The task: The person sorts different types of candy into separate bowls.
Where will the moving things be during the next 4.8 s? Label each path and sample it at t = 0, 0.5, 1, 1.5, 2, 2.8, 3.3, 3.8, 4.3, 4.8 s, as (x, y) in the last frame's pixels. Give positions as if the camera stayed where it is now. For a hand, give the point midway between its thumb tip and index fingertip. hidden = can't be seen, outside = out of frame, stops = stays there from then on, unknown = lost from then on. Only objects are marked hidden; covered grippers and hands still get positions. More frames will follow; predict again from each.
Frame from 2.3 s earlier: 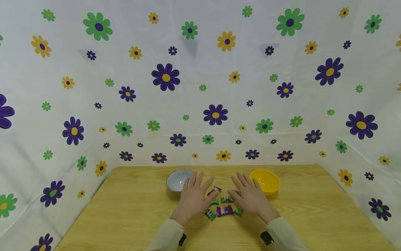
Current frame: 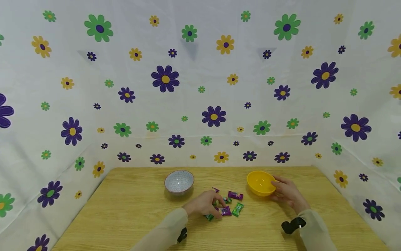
purple wrapped candy: (224, 211) (223, 212) (224, 214) (225, 211) (226, 204) (234, 193) (241, 187) (249, 182) (254, 180) (253, 185)
left hand: (216, 207) (215, 208) (215, 208) (215, 207) (216, 201) (225, 190) (232, 185) (239, 181) (245, 179) (245, 182)

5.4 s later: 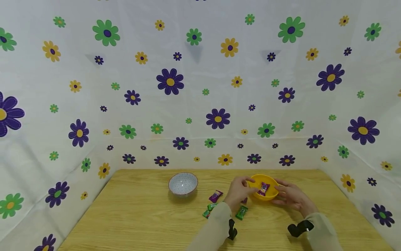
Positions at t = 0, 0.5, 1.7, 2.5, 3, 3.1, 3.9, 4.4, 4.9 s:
purple wrapped candy: (216, 196) (216, 196) (216, 196) (216, 195) (218, 197) (218, 197) (224, 196) (229, 188) (237, 181)
left hand: (247, 182) (240, 178) (212, 184) (208, 193) (210, 194) (209, 194) (216, 193) (220, 186) (228, 180)

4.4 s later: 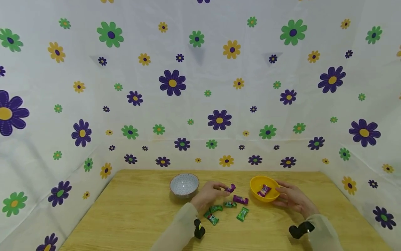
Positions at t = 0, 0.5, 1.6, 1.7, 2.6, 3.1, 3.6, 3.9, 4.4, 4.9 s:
purple wrapped candy: (230, 189) (238, 183) (262, 185) stops
left hand: (221, 187) (229, 181) (251, 183) (251, 183) (245, 180) (237, 181) (232, 185) (232, 189) (232, 192) (232, 194)

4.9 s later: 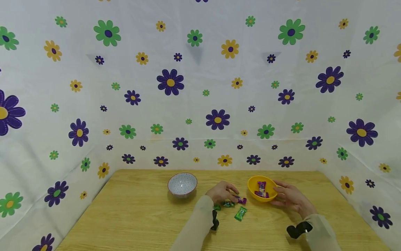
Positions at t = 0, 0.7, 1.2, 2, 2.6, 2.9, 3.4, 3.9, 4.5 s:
purple wrapped candy: (239, 200) (240, 199) (240, 199) (240, 194) (240, 188) (241, 186) (247, 184) (254, 182) (257, 180)
left hand: (230, 193) (229, 194) (230, 195) (230, 192) (231, 186) (232, 184) (237, 182) (244, 181) (247, 179)

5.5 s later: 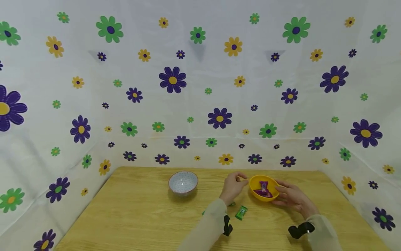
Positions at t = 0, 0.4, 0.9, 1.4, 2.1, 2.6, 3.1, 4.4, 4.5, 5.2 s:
left hand: (238, 176) (231, 178) (216, 176) (201, 174) (184, 170) (172, 171) (165, 175) stops
right hand: (264, 180) (264, 180) (264, 180) (264, 180) (264, 180) (264, 180) (264, 180) (266, 172) (263, 173) (239, 196)

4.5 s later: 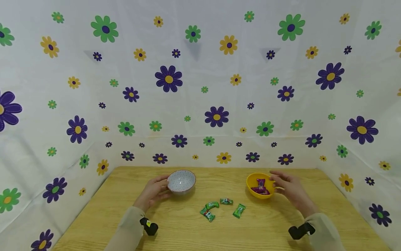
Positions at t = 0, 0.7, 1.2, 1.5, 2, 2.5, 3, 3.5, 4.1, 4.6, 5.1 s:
green wrapped candy: (239, 211) (239, 211) (239, 211) (239, 211) (239, 212) (239, 213) (234, 210) (227, 203) (219, 193) (211, 186) (203, 182)
right hand: (261, 171) (237, 194) (230, 202) (228, 204) (230, 207) (231, 208) (226, 206) (220, 200) (212, 190) (205, 183) (197, 180)

